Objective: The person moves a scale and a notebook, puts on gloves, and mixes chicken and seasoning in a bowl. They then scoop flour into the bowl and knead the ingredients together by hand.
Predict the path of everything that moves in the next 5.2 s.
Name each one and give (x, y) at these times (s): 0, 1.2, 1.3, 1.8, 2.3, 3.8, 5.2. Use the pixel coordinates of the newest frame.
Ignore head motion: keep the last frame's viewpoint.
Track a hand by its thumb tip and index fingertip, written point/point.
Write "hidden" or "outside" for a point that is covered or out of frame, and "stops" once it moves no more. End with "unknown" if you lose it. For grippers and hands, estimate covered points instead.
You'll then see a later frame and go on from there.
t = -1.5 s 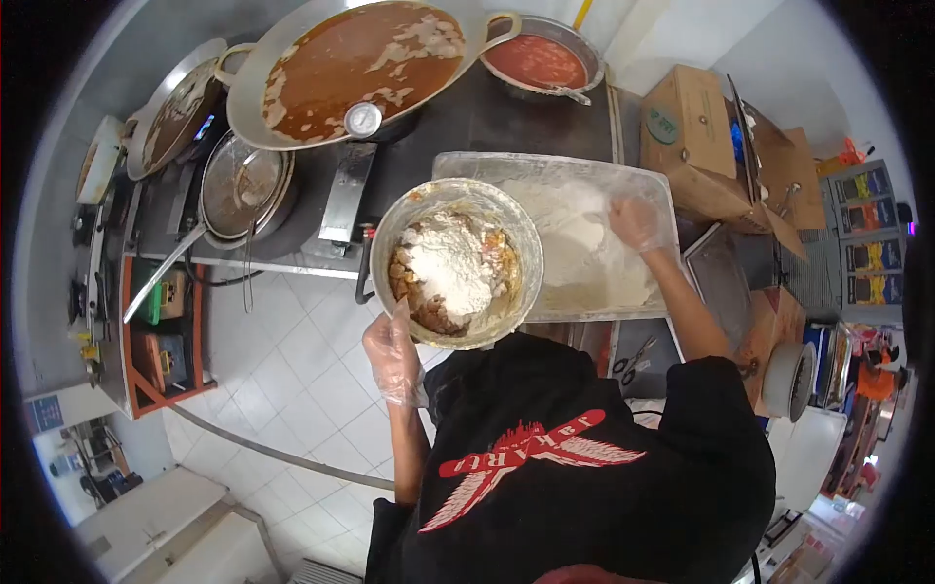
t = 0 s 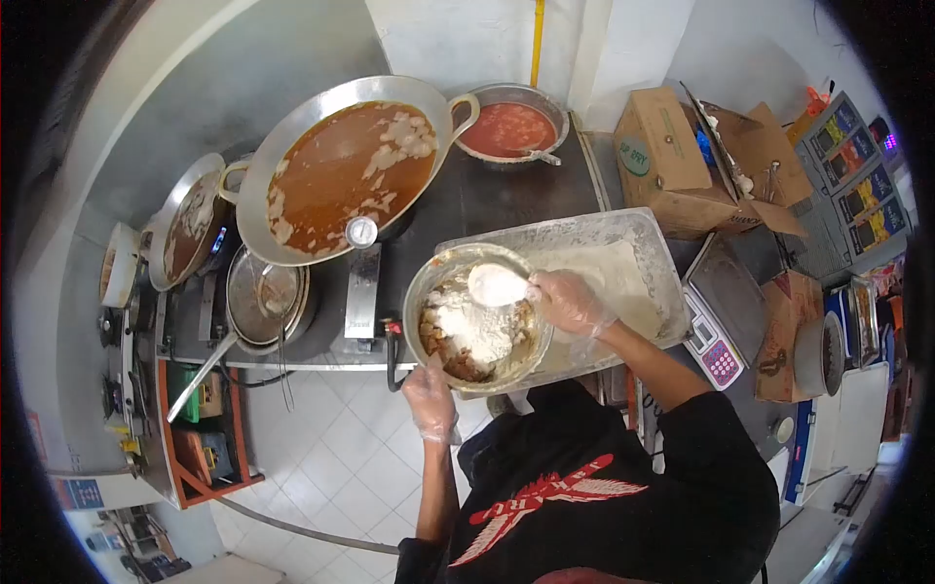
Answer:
metal mixing bowl of floured chicken: (478, 318) (473, 316) (474, 321) (476, 321) (478, 320) (481, 281) (474, 289)
pink plastic scoop: (501, 286) (502, 264) (508, 272) (524, 113) (485, 111) stops
left hand: (434, 359)/(440, 378) (418, 380)/(424, 394) (416, 393)/(425, 406) (414, 403)/(429, 407) (410, 400)/(429, 413) (417, 361)/(435, 352) (414, 366)/(434, 375)
right hand: (532, 291)/(537, 283) (553, 286)/(554, 276) (572, 292)/(573, 283) (552, 117)/(553, 118) (519, 128)/(526, 127) (530, 128)/(530, 127) (527, 129)/(524, 126)

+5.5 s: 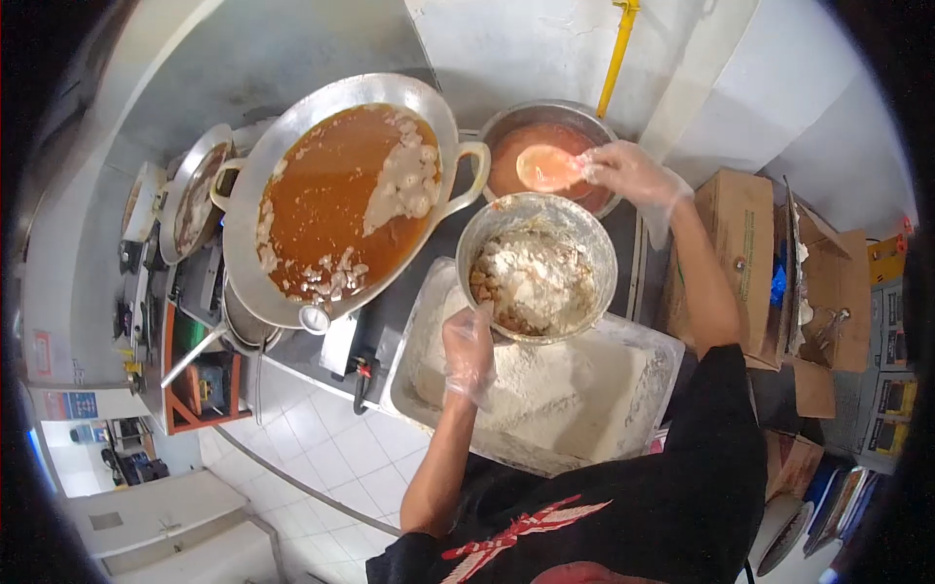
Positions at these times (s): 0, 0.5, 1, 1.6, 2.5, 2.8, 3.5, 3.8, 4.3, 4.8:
pink plastic scoop: (551, 168) (547, 149) (559, 159) (556, 203) (517, 245) (529, 244) (574, 165) (548, 179) (550, 196) (570, 141)
right hand: (587, 174)/(581, 174) (576, 151)/(573, 148) (575, 161)/(579, 166) (593, 208)/(589, 203) (562, 240)/(555, 235) (577, 235)/(579, 231) (580, 163)/(591, 169) (566, 185)/(570, 185) (592, 191)/(591, 193) (598, 145)/(598, 148)

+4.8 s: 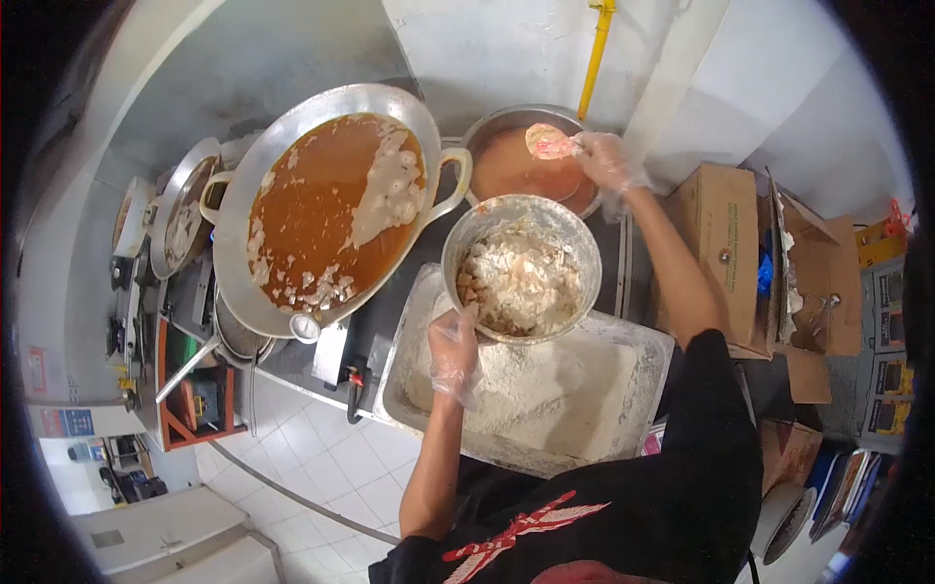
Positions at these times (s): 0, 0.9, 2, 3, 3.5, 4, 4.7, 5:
metal mixing bowl of floured chicken: (522, 269) (521, 267) (505, 271) (669, 431) (665, 406) (663, 409) (655, 390) (656, 388)
pink plastic scoop: (551, 143) (539, 155) (544, 245) (698, 429) (699, 395) (691, 402) (677, 371) (657, 366)
left hand: (471, 308)/(481, 323) (470, 308)/(479, 323) (454, 332)/(450, 315) (648, 410)/(634, 410) (640, 399)/(630, 398) (639, 402)/(633, 406) (629, 379)/(619, 383) (632, 375)/(620, 379)
right hand: (578, 146)/(579, 149) (572, 158)/(566, 158) (578, 261)/(580, 264) (698, 446)/(692, 457) (698, 421)/(695, 426) (693, 417)/(693, 422) (678, 380)/(679, 389) (662, 375)/(662, 377)

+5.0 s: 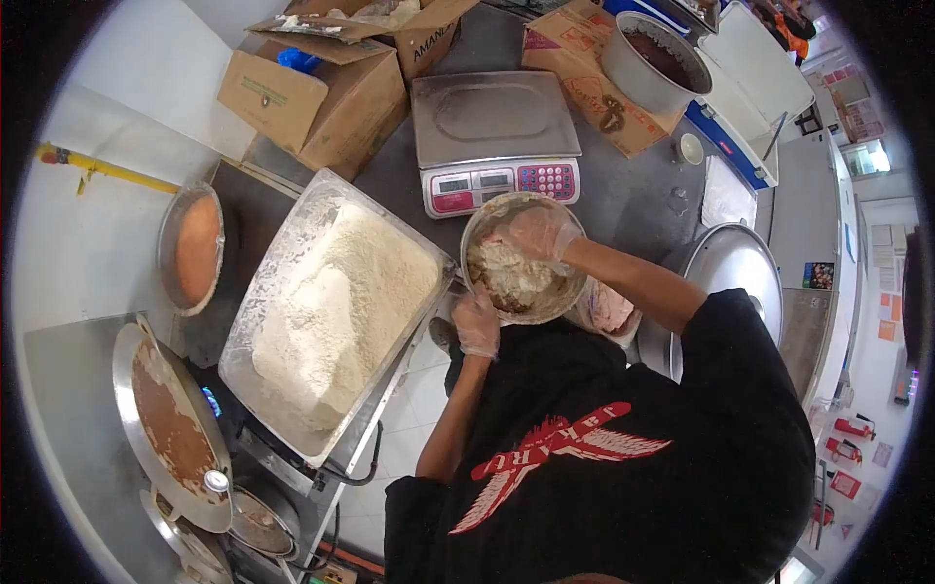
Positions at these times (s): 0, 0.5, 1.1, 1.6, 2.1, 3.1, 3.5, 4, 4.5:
pink plastic scoop: (497, 237) (531, 226) (542, 230) (554, 234) (531, 244) (553, 246) (522, 222) hidden hidden
left hand: (484, 286)/(479, 298) (474, 277)/(480, 286) (477, 277)/(483, 284) (476, 278)/(481, 284) (477, 280)/(479, 293) (535, 284)/(527, 267) (521, 275)/(516, 272) (514, 276)/(509, 268) (519, 282)/(511, 280)
right hand: (513, 240)/(516, 238) (549, 226)/(554, 223) (532, 281)/(538, 275) (574, 241)/(578, 232) (547, 238)/(556, 233) (576, 252)/(581, 252) (545, 230)/(547, 228) (538, 234)/(545, 233) (552, 294)/(555, 289)

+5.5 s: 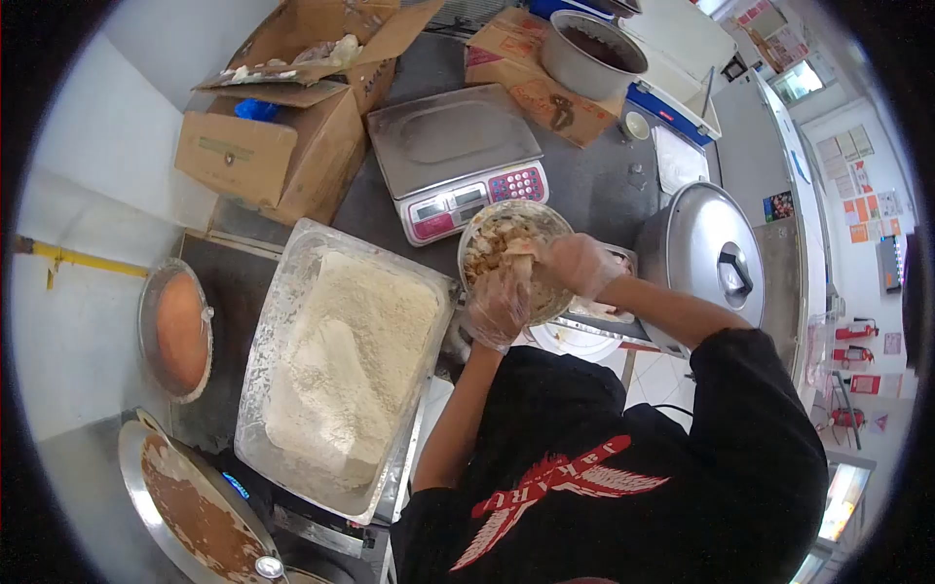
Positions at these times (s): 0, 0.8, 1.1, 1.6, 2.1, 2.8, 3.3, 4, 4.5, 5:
pink plastic scoop: (523, 255) (492, 232) hidden hidden hidden (538, 284) (507, 247) (483, 261) hidden hidden
left hand: (519, 285)/(513, 272) (530, 290)/(520, 288) (527, 290)/(515, 290) (526, 286)/(514, 289) (531, 288)/(520, 286) (530, 285)/(524, 261) (534, 289)/(530, 269) (527, 287)/(518, 285) (529, 288)/(517, 293) (531, 285)/(521, 284)
right hand: (553, 267)/(559, 263) (515, 237)/(517, 230) (531, 247)/(534, 242) (541, 232)/(543, 225) (541, 299)/(545, 299) (546, 283)/(545, 295) (537, 272)/(533, 263) (503, 244)/(502, 241) (553, 242)/(554, 235) (528, 299)/(525, 287)

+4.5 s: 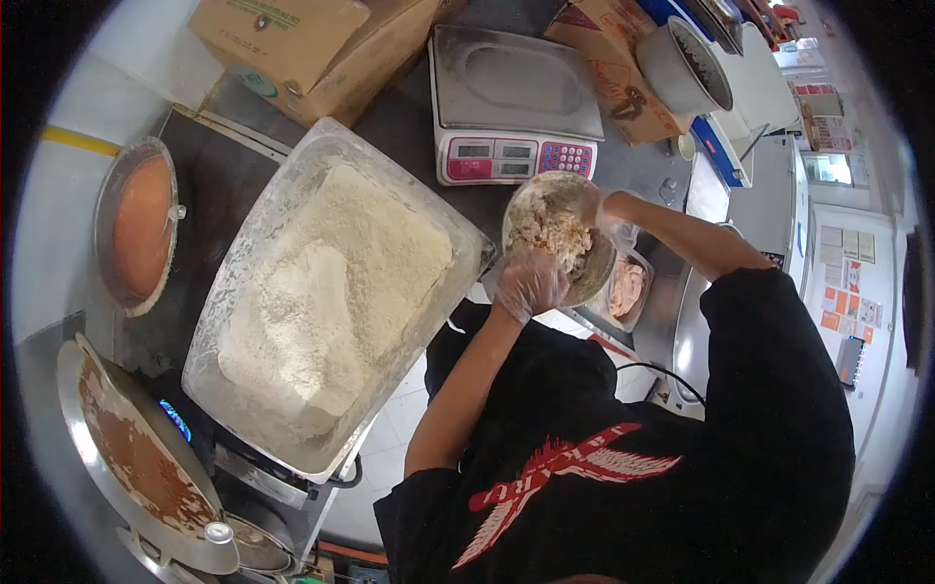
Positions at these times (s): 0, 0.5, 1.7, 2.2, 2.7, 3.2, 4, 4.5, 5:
metal mixing bowl of floured chicken: (558, 239) (565, 236) (568, 240) (565, 234) (577, 237) (568, 242) (565, 239) (566, 235) (583, 240)
pink plastic scoop: hidden hidden (583, 202) (584, 226) (585, 247) (583, 259) hidden hidden (564, 246)
left hand: (561, 272)/(547, 274) (568, 272)/(556, 267) (569, 266)/(560, 258) (577, 260)/(569, 245) (582, 265)/(581, 240) (574, 280)/(580, 257) (568, 274)/(555, 271) (574, 275)/(566, 263) (583, 277)/(591, 248)
right hand: (586, 230)/(588, 223) (549, 280)/(548, 266) (606, 229)/(605, 223) (555, 265)/(554, 262) (581, 256)/(575, 263) (605, 269)/(606, 269) (586, 241)/(586, 234) (547, 284)/(549, 270) (557, 247)/(550, 250)

